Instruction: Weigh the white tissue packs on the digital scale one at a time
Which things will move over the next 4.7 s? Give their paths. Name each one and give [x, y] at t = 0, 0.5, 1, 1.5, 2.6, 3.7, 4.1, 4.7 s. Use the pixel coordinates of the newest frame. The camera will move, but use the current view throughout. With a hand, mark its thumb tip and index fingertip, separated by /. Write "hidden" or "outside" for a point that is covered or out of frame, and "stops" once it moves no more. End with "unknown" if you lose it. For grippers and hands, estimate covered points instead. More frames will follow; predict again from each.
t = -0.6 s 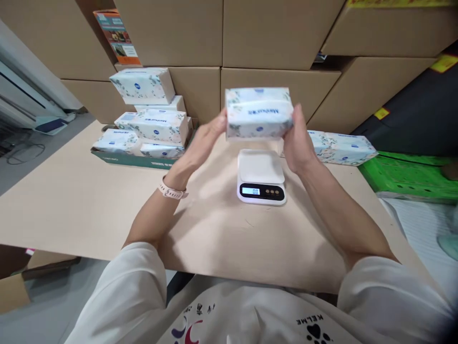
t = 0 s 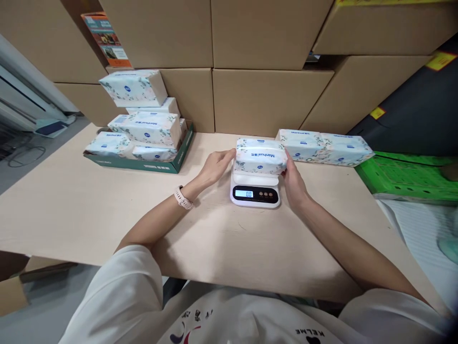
white floral tissue pack: [260, 157] [260, 157] [260, 157] [260, 157] [260, 157] [262, 155] [353, 118] [364, 128]
left hand: [239, 146]/[240, 161] [221, 155]/[225, 156] [223, 160]/[228, 159] [223, 160]/[228, 159] [224, 161]/[228, 160] [230, 159]/[236, 160] [316, 147]/[316, 135] [345, 144]/[338, 152]
right hand: [287, 156]/[279, 145] [307, 157]/[285, 158] [305, 157]/[283, 159] [304, 155]/[280, 160] [299, 155]/[280, 166] [293, 165]/[281, 161] [382, 140]/[381, 121] [350, 144]/[390, 135]

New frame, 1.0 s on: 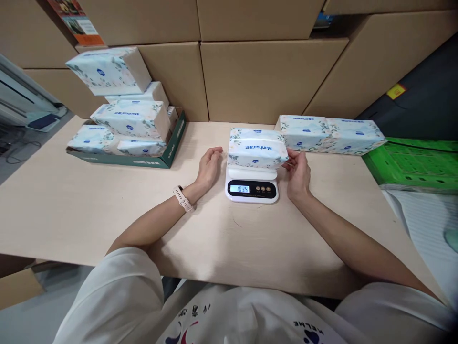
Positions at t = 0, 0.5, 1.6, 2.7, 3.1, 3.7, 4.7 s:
white floral tissue pack: [257, 148] [257, 148] [257, 148] [259, 146] [367, 99] [378, 110] [369, 108]
left hand: [218, 152]/[223, 151] [218, 152]/[223, 151] [218, 153]/[223, 152] [224, 151]/[231, 152] [320, 136]/[321, 122] [354, 130]/[346, 141] [51, 83]/[112, 113]
right hand: [307, 147]/[282, 150] [306, 145]/[279, 151] [300, 145]/[280, 157] [293, 157]/[280, 152] [398, 124]/[400, 101] [359, 130]/[407, 117] [165, 82]/[153, 111]

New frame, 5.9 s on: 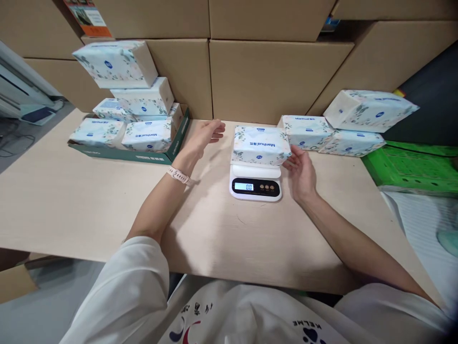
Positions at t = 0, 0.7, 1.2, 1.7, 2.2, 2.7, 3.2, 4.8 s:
white floral tissue pack: [261, 145] [260, 144] [260, 144] [260, 144] [260, 144] [260, 144] [260, 144] [318, 108]
left hand: [222, 120]/[224, 129] [221, 141]/[227, 141] [222, 143]/[228, 144] [223, 142]/[229, 144] [223, 142]/[229, 144] [228, 144]/[229, 141] [228, 143]/[229, 142] [294, 125]/[292, 107]
right hand: [307, 146]/[289, 146] [303, 149]/[284, 151] [304, 148]/[281, 153] [301, 149]/[281, 154] [305, 149]/[284, 151] [305, 149]/[285, 150] [305, 149]/[284, 150] [317, 135]/[316, 124]

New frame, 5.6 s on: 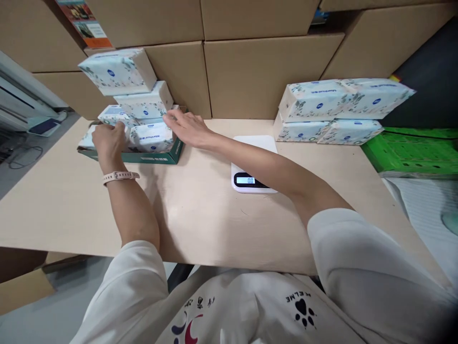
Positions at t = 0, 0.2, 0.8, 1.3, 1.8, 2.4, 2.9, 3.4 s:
white floral tissue pack: [150, 136] [151, 136] [208, 96] [263, 140] stops
right hand: [151, 115]/[163, 122] [144, 133]/[162, 131] [238, 89]/[229, 75] [293, 138]/[285, 128] [306, 142]/[290, 138] [306, 138]/[287, 140] [305, 138]/[286, 140] [305, 138]/[285, 143]

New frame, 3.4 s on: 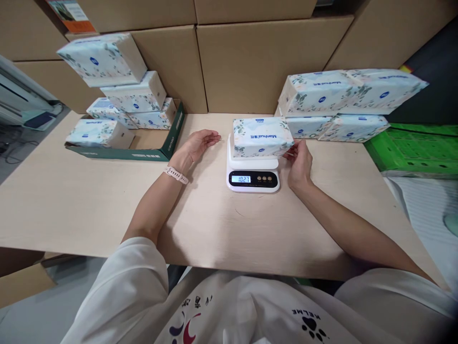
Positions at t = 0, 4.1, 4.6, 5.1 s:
white floral tissue pack: [262, 137] hidden [403, 56] [403, 56]
left hand: [214, 132]/[216, 133] [66, 91]/[65, 81] unknown

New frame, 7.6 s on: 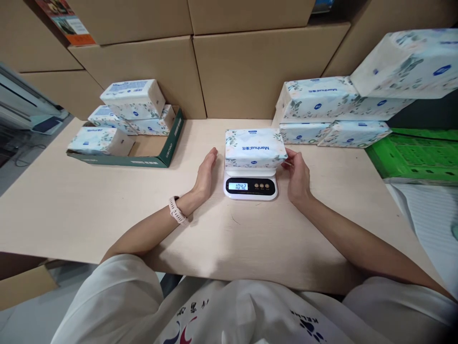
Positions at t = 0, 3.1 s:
right hand: [299, 150]/[279, 148] [292, 158]/[278, 154]

